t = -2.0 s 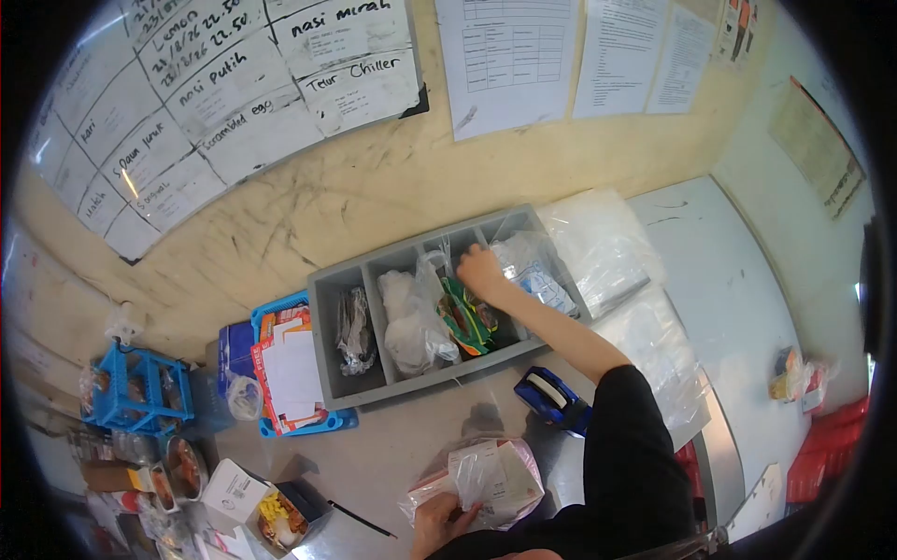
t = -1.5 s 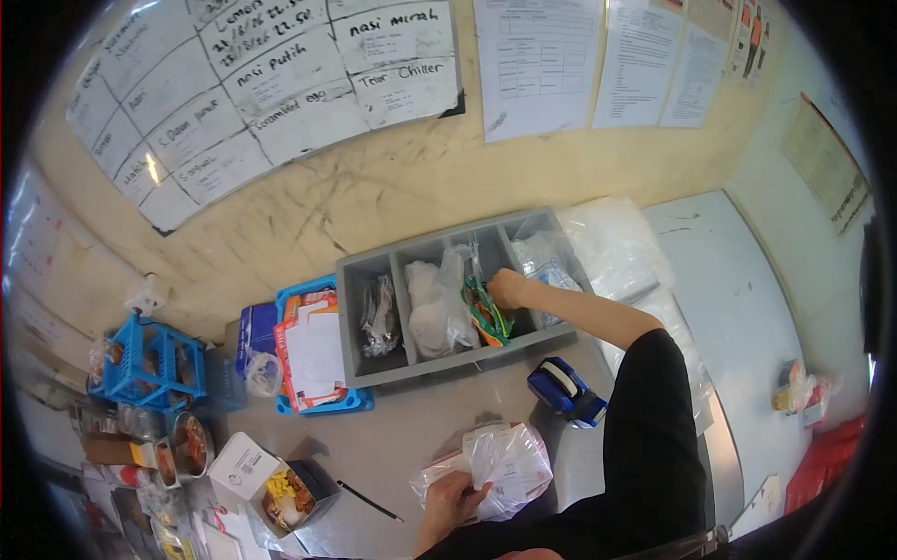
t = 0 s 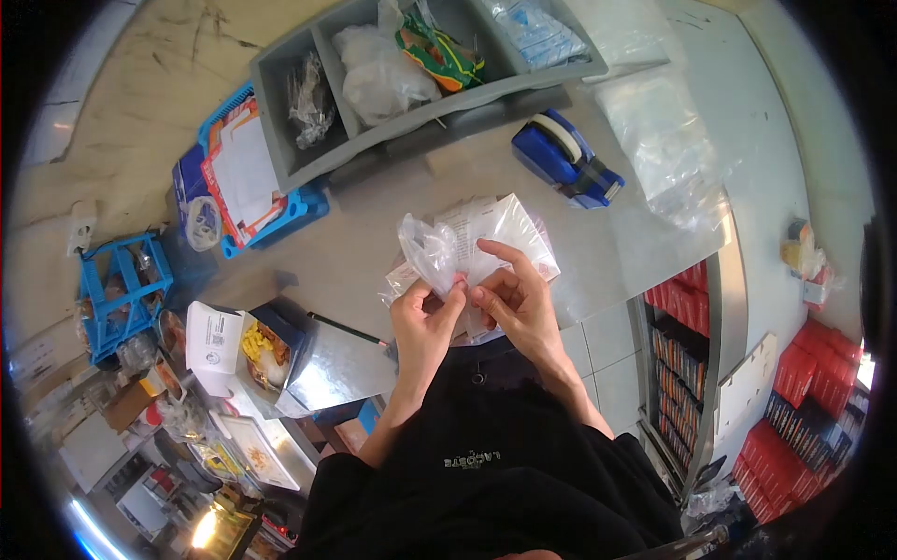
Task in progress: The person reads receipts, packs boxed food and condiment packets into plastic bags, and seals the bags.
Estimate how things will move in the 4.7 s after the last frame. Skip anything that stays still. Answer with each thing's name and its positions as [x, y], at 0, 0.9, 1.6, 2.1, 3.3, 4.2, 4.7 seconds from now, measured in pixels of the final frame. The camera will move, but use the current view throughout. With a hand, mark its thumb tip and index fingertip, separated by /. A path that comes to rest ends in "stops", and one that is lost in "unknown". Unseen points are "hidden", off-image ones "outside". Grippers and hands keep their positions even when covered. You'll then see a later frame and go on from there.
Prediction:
red and white food box in a clear bag: [476, 256] [473, 261] [521, 332] [721, 325] hidden hidden hidden
long white printed receipt: [252, 400] [252, 400] hidden hidden [268, 367] [307, 352] [307, 351]
dark pencil: [348, 329] [348, 329] hidden hidden [273, 296] [313, 351] [305, 351]
left hand: [460, 286]/[455, 276] [465, 288]/[458, 281] [434, 338]/[389, 279] [632, 349]/[608, 291] [279, 397]/[258, 392] [295, 369]/[258, 342] [297, 369]/[253, 343]
right hand: [477, 292]/[479, 253] [476, 287]/[477, 257] [471, 303]/[467, 259] [777, 343]/[771, 339] [281, 330]/[288, 317] [283, 357]/[289, 358] [291, 370]/[287, 359]

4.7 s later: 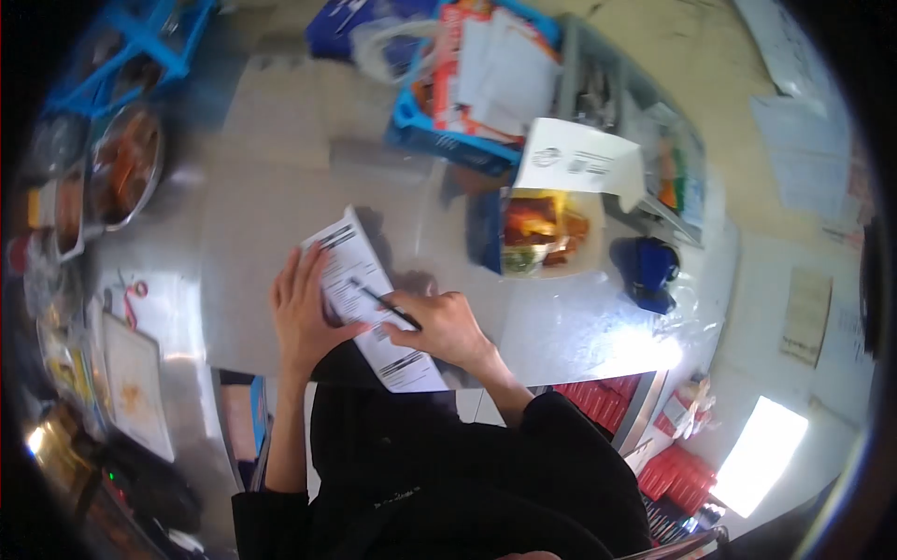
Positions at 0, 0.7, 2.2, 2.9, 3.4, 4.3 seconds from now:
orange and blue Mangoo Katsu food box: [541, 231] [552, 232] [546, 311] [540, 310] [554, 309] [559, 314]
dark pencil: [385, 304] [361, 301] stops
left hand: [363, 323]/[325, 251] [400, 315]/[332, 281] [570, 344]/[623, 302] [512, 374]/[482, 340] [526, 349]/[519, 334] [536, 354]/[564, 322]
right hand: [390, 327]/[393, 308] [573, 239]/[575, 237] [638, 306]/[650, 283] [583, 308]/[609, 282] [526, 366]/[532, 351] [604, 312]/[620, 290]

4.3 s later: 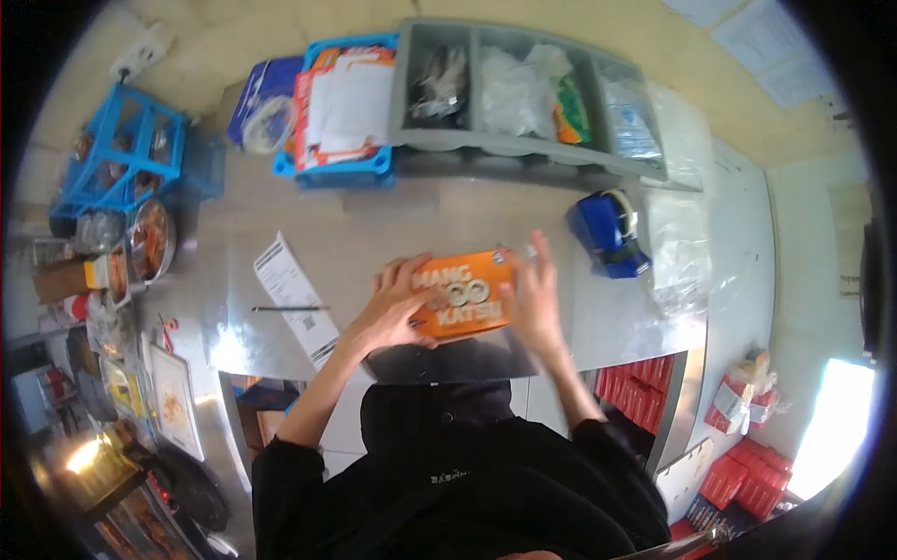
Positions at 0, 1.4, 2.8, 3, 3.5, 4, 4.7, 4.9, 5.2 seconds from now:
clear plastic bag: hidden hidden [734, 257] [742, 291] [685, 411] [560, 511] [479, 435] [471, 495] outside
left hand: [427, 339]/[438, 300] [475, 345]/[487, 302] [693, 273]/[699, 249] [701, 285]/[699, 256] [691, 409]/[684, 394] [565, 533]/[547, 516] [462, 482]/[459, 479] [466, 503]/[438, 515] outside
right hand: [497, 283]/[503, 252] [522, 358]/[516, 369] [744, 271]/[740, 282] [756, 324]/[758, 324] [685, 406]/[710, 371] [587, 470]/[573, 462] [502, 373]/[502, 370] [448, 481]/[438, 488] [426, 501]/[408, 519]

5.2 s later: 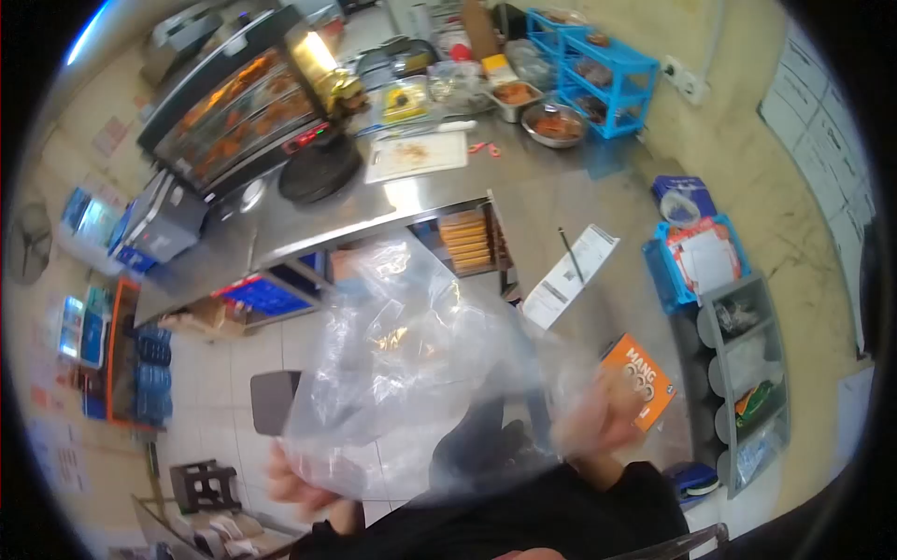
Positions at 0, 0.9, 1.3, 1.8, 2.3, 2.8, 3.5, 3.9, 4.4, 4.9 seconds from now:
orange and blue Mangoo Katsu food box: [635, 381] [635, 381] [635, 381] [635, 381] [616, 408] [597, 485] [555, 498] [567, 468] [638, 419] [620, 450]
long white printed receipt: [569, 276] [577, 271] [545, 290] [622, 389] [607, 412] [590, 482] [541, 487] [565, 487] [601, 432] [623, 443]
dark pencil: [572, 255] [642, 288] [652, 293] stops
clear plastic bag: [421, 378] [524, 315] [541, 350] [523, 414] [548, 438] [528, 457] [530, 415] [637, 397] [636, 422] [637, 453]
left hand: [340, 420]/[331, 407] [573, 285]/[566, 252] [552, 300]/[546, 261] [602, 417]/[596, 409] [590, 418]/[587, 401] [568, 487]/[585, 474] [581, 463]/[595, 448] [556, 431]/[577, 401] [539, 516]/[566, 523] [601, 438]/[623, 431]
right hand: [574, 377]/[572, 363] [645, 278]/[659, 273] [560, 300]/[567, 287] [666, 370]/[684, 352] [631, 396]/[635, 385] [635, 486]/[615, 465] [572, 470]/[551, 460] [602, 485]/[587, 439] [641, 444]/[646, 411] [651, 456]/[651, 448]

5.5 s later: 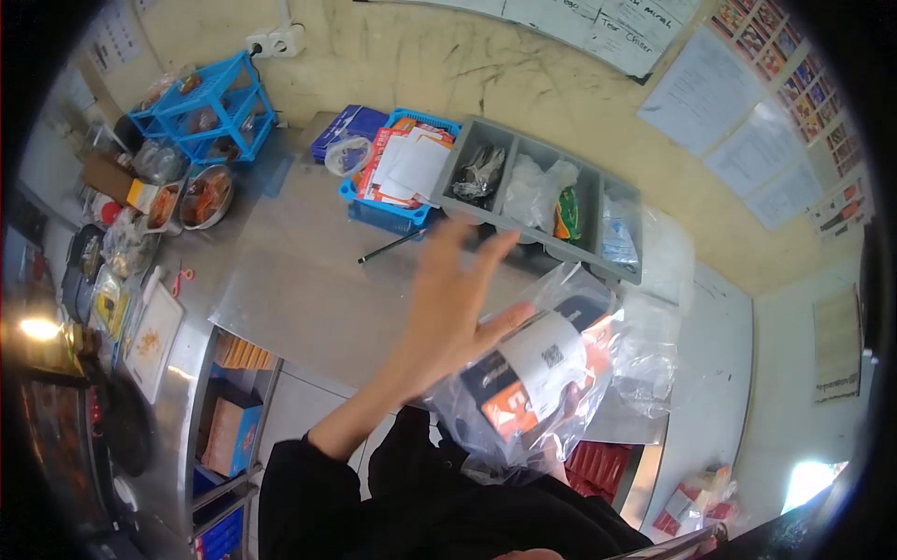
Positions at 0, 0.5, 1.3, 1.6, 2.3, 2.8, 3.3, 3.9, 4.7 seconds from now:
orange and blue Mangoo Katsu food box: [535, 371] [494, 355] [507, 350] [493, 352] [493, 352] [493, 352] [503, 376] [491, 422] [483, 374]
long white printed receipt: [544, 360] [507, 347] [524, 351] [515, 317] [515, 317] [511, 349] [506, 380] hidden hidden
clear plastic bag: [530, 375] [495, 377] [547, 343] [537, 263] [549, 233] [501, 343] [515, 376] [512, 405] [514, 410]
small clear plastic packet: hidden hidden hidden [530, 195] [741, 280] hidden hidden hidden hidden
left hand: [510, 387]/[513, 361] [450, 375]/[475, 373] [463, 319]/[477, 283] [458, 234]/[469, 208] [542, 216]/[538, 169] [420, 363]/[431, 324] [489, 399]/[489, 357] [530, 394]/[537, 375] [523, 446]/[509, 414]
right hand: [546, 375]/[529, 364] [511, 354]/[495, 349] [594, 326]/[582, 320] [533, 192]/[532, 186] [709, 253]/[724, 238] [481, 360]/[469, 355] [547, 421]/[542, 389] [525, 353]/[532, 314] [494, 387]/[508, 378]

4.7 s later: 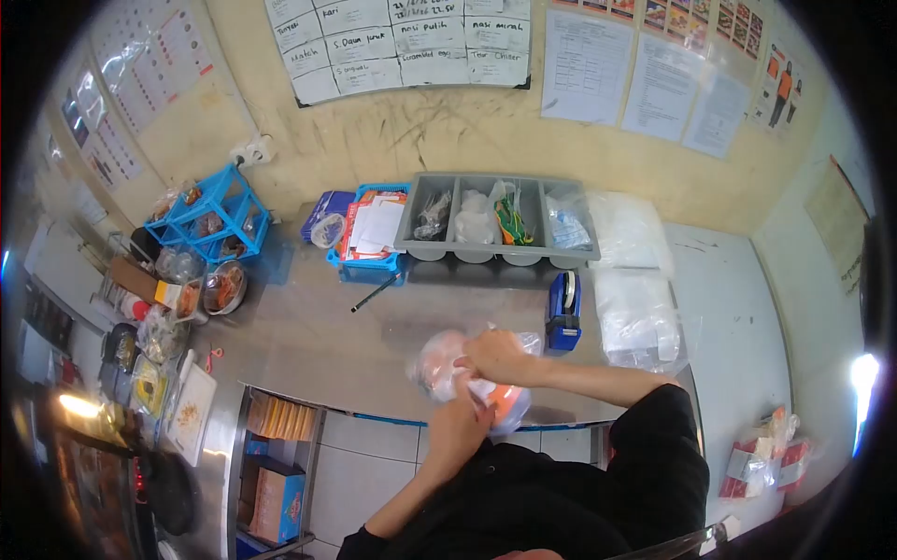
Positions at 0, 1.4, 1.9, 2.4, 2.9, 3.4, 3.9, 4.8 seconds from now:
orange and blue Mangoo Katsu food box: [476, 381] hidden hidden [465, 384] [481, 400] [473, 411] [473, 411] [467, 405]
clear plastic bag: [474, 378] hidden hidden [443, 373] [458, 362] [461, 365] [462, 366] [474, 376]

